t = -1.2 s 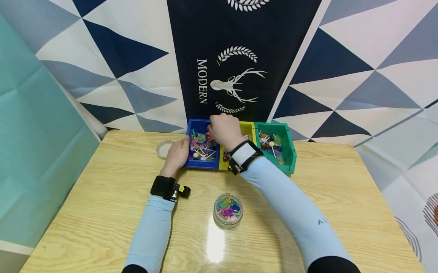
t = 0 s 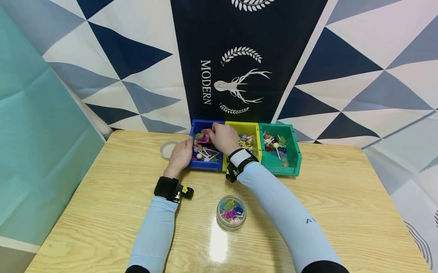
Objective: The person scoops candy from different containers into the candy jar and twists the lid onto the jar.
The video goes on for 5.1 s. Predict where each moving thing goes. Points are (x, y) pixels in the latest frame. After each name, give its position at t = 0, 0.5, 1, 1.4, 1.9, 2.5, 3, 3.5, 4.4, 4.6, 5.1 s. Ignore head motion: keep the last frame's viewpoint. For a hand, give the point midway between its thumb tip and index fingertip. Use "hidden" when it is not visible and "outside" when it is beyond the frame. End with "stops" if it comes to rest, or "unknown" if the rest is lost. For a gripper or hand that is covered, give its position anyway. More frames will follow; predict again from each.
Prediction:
pink plastic scoop: (205, 136) (211, 135) (208, 137) (205, 136) (202, 138) (210, 138) (218, 134) (236, 153) (254, 205) stops
scoopful of purple and green candies: hidden hidden hidden hidden (200, 139) (203, 138) (212, 134) (229, 154) (246, 205) (246, 206) (235, 207)
right hand: (218, 133) (225, 133) (221, 135) (214, 135) (214, 136) (224, 135) (236, 133) (256, 151) (273, 203) (273, 204) (270, 207)

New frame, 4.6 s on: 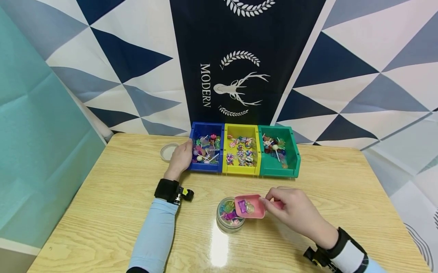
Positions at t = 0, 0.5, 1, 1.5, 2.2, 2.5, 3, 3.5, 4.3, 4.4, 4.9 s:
pink plastic scoop: (253, 206) (253, 208) (251, 203) (240, 213) (241, 210) (237, 211) (246, 209) (270, 170) (281, 162) stops
scoopful of purple and green candies: (246, 207) (235, 208) (231, 207) stops
right hand: (272, 204) (269, 207) (271, 203) (258, 212) (259, 209) (256, 210) (263, 207) (289, 174) (295, 174) (293, 177) (286, 180)

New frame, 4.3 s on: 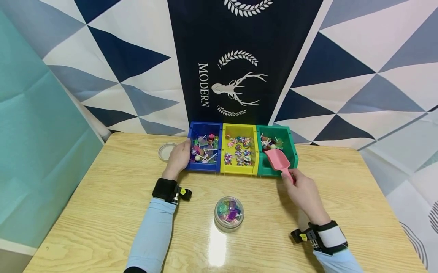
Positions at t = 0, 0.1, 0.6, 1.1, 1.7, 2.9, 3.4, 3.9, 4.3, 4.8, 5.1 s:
round white jar lid: (168, 152) (168, 152) (168, 152) (168, 152) (168, 152) (171, 151) (171, 147) (179, 141) (186, 143) (197, 143) (205, 148)
left hand: (196, 140) (196, 140) (196, 140) (198, 143) (195, 138) (183, 148) (181, 143) (188, 135) (196, 135) (204, 135) (212, 142)
right hand: (292, 174) (290, 177) (284, 179) (283, 178) (283, 176) (283, 177) (285, 176) (286, 177) (284, 187) (269, 206) (252, 210)

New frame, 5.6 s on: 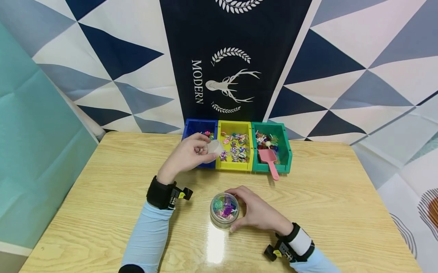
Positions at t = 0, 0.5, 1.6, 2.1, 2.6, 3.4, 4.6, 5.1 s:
round white jar lid: (211, 149) (225, 170) (226, 206) stops
left hand: (217, 156) (236, 175) (242, 214) (241, 215) (241, 216) (230, 210) stops

